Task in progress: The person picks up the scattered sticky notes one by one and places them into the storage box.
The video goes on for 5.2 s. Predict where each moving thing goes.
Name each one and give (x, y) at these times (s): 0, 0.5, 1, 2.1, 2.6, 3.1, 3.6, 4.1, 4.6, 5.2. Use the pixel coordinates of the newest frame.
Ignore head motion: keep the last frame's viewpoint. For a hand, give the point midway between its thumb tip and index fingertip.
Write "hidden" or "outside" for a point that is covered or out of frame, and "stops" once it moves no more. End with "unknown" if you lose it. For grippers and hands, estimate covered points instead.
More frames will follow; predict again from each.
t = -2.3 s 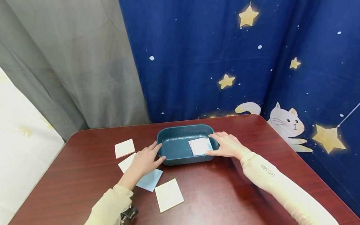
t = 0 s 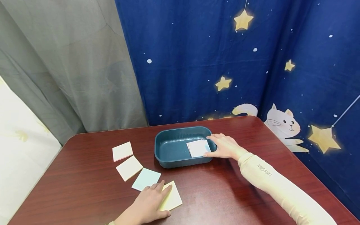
yellow sticky note pad: (170, 198) (170, 198) (171, 198) (172, 199) (172, 190) (168, 176) (167, 163) (167, 154) (169, 149) (171, 145)
left hand: (168, 200) (168, 201) (168, 201) (169, 200) (169, 190) (165, 176) (164, 163) (164, 154) (165, 148) (168, 145)

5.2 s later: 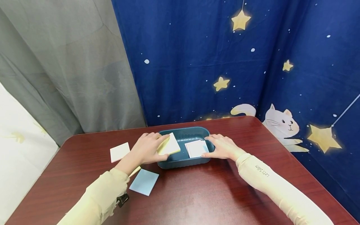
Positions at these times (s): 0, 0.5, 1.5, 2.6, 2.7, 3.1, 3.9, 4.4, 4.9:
yellow sticky note pad: (169, 146) (170, 145) (174, 148) (173, 153) (173, 153) (173, 153) (169, 152) stops
left hand: (166, 145) (167, 145) (171, 148) (169, 154) (169, 154) (169, 154) (169, 144) (163, 142) (157, 150)

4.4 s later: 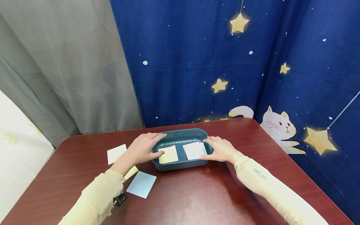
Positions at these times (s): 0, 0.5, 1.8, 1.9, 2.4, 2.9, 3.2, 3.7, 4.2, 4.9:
left hand: (162, 144) (156, 153) (145, 178) (145, 181) (146, 185) stops

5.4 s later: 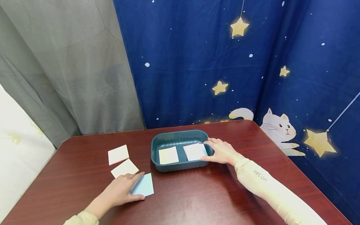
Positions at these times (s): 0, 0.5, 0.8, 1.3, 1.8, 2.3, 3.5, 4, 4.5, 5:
blue sticky note pad: (142, 186) (141, 187) (141, 187) (141, 188) (138, 183) (136, 176) (150, 156) (159, 148) (165, 148) (167, 151)
left hand: (141, 185) (142, 185) (141, 185) (137, 176) (136, 172) (134, 166) (149, 146) (157, 140) (163, 139) (164, 141)

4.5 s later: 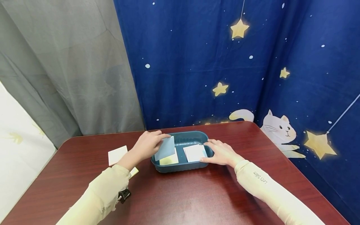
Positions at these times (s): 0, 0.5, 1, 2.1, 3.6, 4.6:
left hand: (163, 140) (164, 142) (166, 144) (166, 146) (146, 145) (125, 162)

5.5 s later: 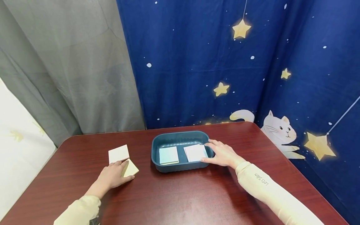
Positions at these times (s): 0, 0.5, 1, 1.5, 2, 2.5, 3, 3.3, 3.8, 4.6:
yellow sticky note pad: (129, 170) (129, 170) (130, 170) (130, 167) (133, 159) (142, 151) (155, 146) (160, 145) (165, 148) (170, 152)
left hand: (127, 170) (127, 168) (128, 167) (127, 164) (130, 156) (141, 150) (154, 145) (159, 144) (165, 147) (169, 153)

